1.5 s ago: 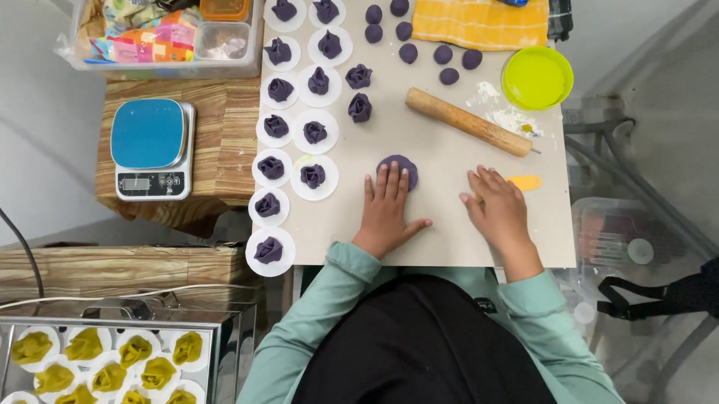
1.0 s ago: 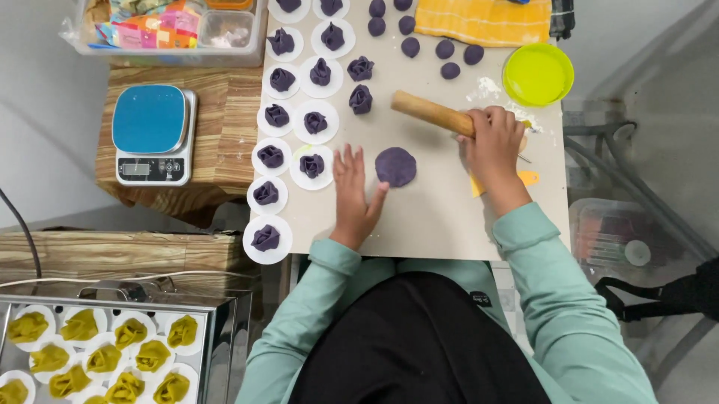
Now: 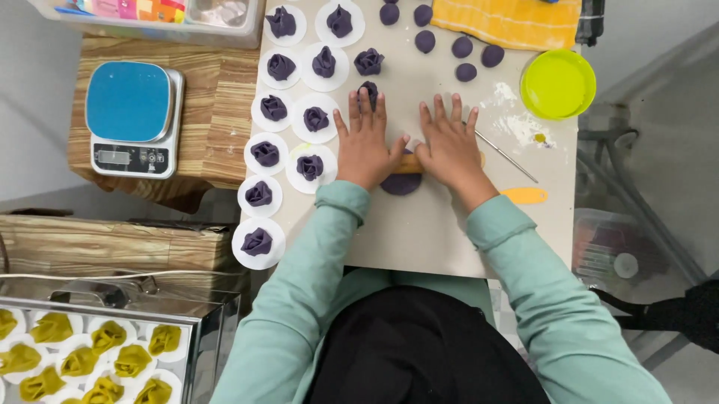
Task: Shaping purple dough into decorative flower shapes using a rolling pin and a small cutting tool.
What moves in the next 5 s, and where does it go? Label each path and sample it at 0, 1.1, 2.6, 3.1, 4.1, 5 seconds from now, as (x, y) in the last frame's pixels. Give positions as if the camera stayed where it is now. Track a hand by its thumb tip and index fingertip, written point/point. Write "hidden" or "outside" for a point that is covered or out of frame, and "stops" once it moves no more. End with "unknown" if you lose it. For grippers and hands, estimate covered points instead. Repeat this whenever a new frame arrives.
wooden rolling pin: (413, 163) (413, 183) (414, 176) (413, 166) (511, 170) (521, 167)
flat purple dough disc: (401, 172) (401, 172) (401, 172) (401, 172) (403, 171) (413, 188)
left hand: (408, 136)/(380, 94) (409, 179)/(381, 138) (409, 168)/(377, 127) (397, 147)/(371, 105) (406, 161)/(400, 146) (407, 202)/(376, 158)
right hand: (418, 144)/(422, 107) (417, 177)/(433, 142) (424, 162)/(436, 128) (418, 141)/(438, 107) (510, 191)/(493, 183) (519, 187)/(499, 179)

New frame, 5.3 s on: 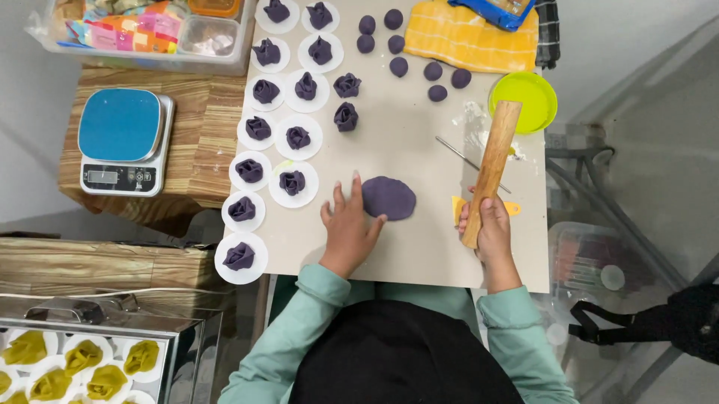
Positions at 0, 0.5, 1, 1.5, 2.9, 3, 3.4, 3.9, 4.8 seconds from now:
wooden rolling pin: (491, 174) (493, 174) (489, 174) (393, 195) (387, 210) (385, 209) (379, 197) (375, 188) (377, 196)
left hand: (383, 216)/(355, 179) (386, 191)/(381, 195) (367, 193)/(346, 166) (357, 159)/(341, 132) (370, 203)/(346, 168) (369, 202)/(340, 169) (360, 174)/(345, 136) (359, 152)/(328, 123) (362, 168)/(333, 135)
right hand: (489, 196)/(471, 189) (490, 195)/(473, 188) (484, 196)/(470, 190) (408, 209)/(403, 186) (386, 223)/(390, 187) (390, 221)/(391, 200) (382, 183)/(389, 165) (372, 155)/(392, 119) (375, 168)/(393, 133)

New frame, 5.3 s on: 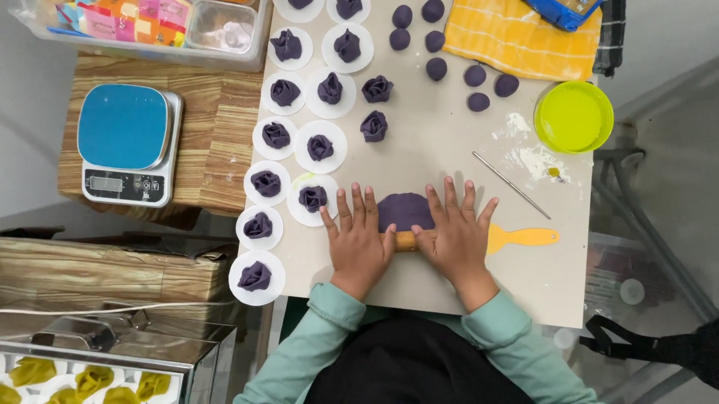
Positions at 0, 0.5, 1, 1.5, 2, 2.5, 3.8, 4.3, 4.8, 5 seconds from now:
wooden rolling pin: (411, 240) (412, 251) (408, 225) (405, 229) (408, 245) (407, 210) (408, 209) (411, 238) (407, 200) (408, 204)
left hand: (394, 226)/(369, 189) (400, 250)/(371, 211) (392, 193)/(358, 156) (389, 201)/(358, 161) (397, 240)/(372, 202) (394, 163)/(354, 126) (389, 166)/(354, 130) (395, 231)/(367, 194) (395, 152)/(350, 118) (391, 163)/(349, 129)
right hand: (413, 227)/(428, 187) (412, 263)/(422, 231) (408, 232)/(421, 203) (406, 195)/(432, 156) (413, 238)/(434, 194) (419, 164)/(451, 124) (421, 171)/(453, 130) (418, 232)/(441, 192) (419, 159)/(455, 117) (418, 167)/(451, 126)

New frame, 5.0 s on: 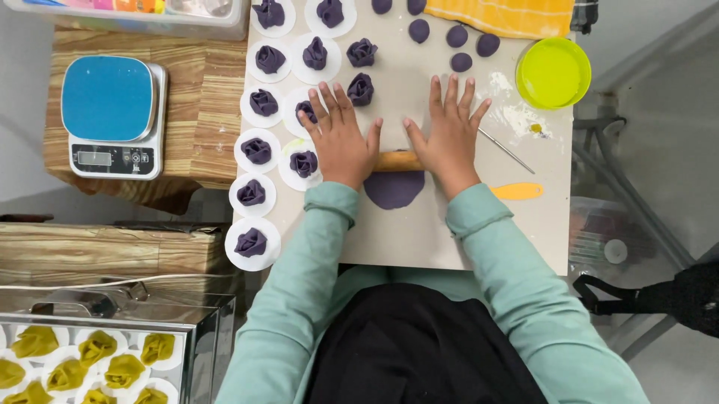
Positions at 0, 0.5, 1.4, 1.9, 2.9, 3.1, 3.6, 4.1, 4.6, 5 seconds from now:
wooden rolling pin: (398, 160) (401, 184) (401, 182) (402, 198) (438, 126) stops
orange plastic scraper: (509, 192) (509, 192) (509, 192) (509, 192) (509, 192) (509, 192) (509, 192) (509, 192) (505, 197) (493, 196)
left hand: (379, 119)/(336, 84) (390, 183)/(359, 144) (394, 183)/(355, 147) (389, 223)/(361, 184) (394, 187)/(367, 148) (397, 164)/(393, 136) (392, 163)/(395, 152) (383, 158)/(388, 150) (385, 188)/(382, 161) (411, 195)/(382, 158)
right hand: (406, 119)/(436, 77) (405, 178)/(425, 139) (408, 173)/(425, 139) (417, 210)/(424, 185) (413, 164)/(423, 145) (403, 166)/(408, 143) (403, 158)/(405, 155) (417, 160)/(418, 147) (490, 210)/(502, 189) (489, 205)/(501, 191)

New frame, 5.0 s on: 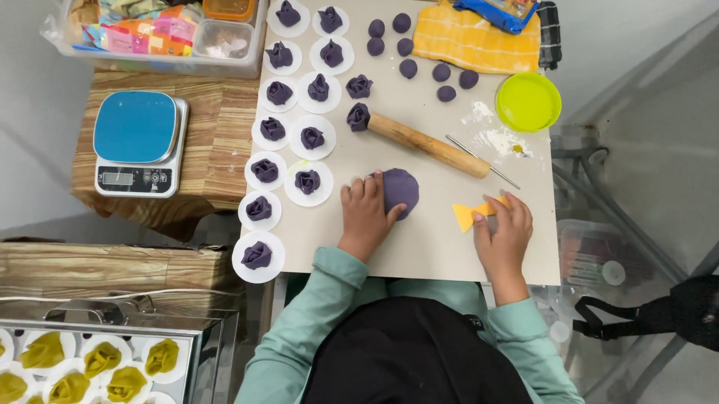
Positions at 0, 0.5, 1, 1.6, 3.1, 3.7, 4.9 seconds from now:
orange plastic scraper: (483, 210) (478, 208) (468, 210) (473, 204) (417, 195) (407, 195) (445, 184)
left hand: (406, 206)/(378, 174) (407, 206)/(390, 177) (413, 210)/(391, 173) (412, 212)/(399, 172) (360, 190)/(348, 159) (358, 190)/(350, 160) (363, 192)/(354, 161)
right hand: (478, 214)/(488, 201) (474, 211)/(491, 194) (460, 215)/(480, 192) (459, 216)/(494, 186) (407, 198)/(406, 195) (400, 195)/(398, 195) (428, 184)/(434, 183)

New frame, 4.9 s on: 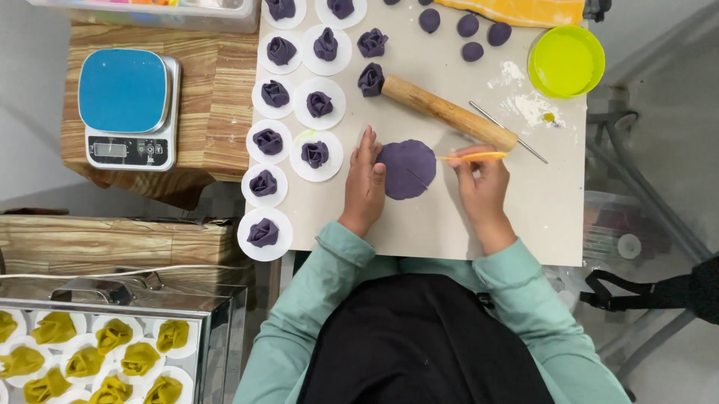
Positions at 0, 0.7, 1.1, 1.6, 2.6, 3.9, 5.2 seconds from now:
orange plastic scraper: (470, 157) (438, 152) (433, 152) (432, 154) (441, 144) (417, 114) (385, 152)
left hand: (378, 167)/(366, 130) (380, 166)/(369, 128) (381, 166)/(369, 128) (382, 166)/(370, 129) (377, 166)/(369, 129) (383, 166)/(370, 129) (392, 154)/(389, 139)
right hand: (450, 157)/(457, 156) (423, 152)/(437, 132) (418, 153)/(431, 142) (418, 154)/(428, 153) (425, 141)/(436, 112) (404, 120)/(406, 113) (432, 140)/(434, 99)

